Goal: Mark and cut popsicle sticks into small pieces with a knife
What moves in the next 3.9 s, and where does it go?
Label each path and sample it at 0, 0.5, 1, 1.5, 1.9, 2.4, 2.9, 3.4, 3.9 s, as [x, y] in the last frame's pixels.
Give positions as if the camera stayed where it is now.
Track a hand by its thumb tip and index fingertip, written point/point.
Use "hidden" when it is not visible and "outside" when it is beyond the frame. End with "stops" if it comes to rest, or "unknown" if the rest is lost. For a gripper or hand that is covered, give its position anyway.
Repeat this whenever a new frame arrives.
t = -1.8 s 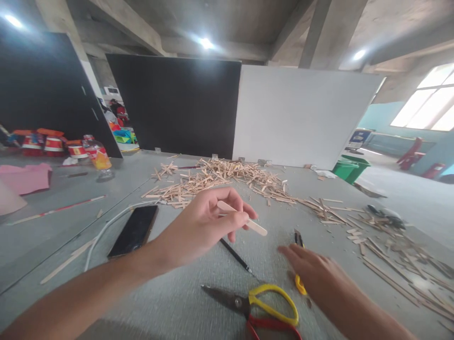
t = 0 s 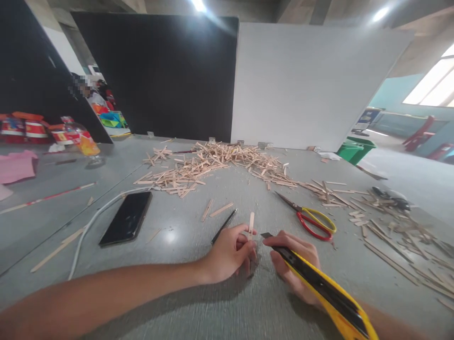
yellow and black utility knife: [319, 286] [297, 266] [293, 264] [292, 264] [296, 260] [294, 268] [297, 264] [297, 261] [293, 261]
right hand: [270, 251]/[264, 246] [270, 250]/[266, 239] [266, 249]/[262, 241] [263, 248]/[259, 243] [261, 243]/[258, 245] [261, 252]/[256, 249] [264, 245]/[262, 240] [261, 246]/[259, 243] [261, 249]/[254, 244]

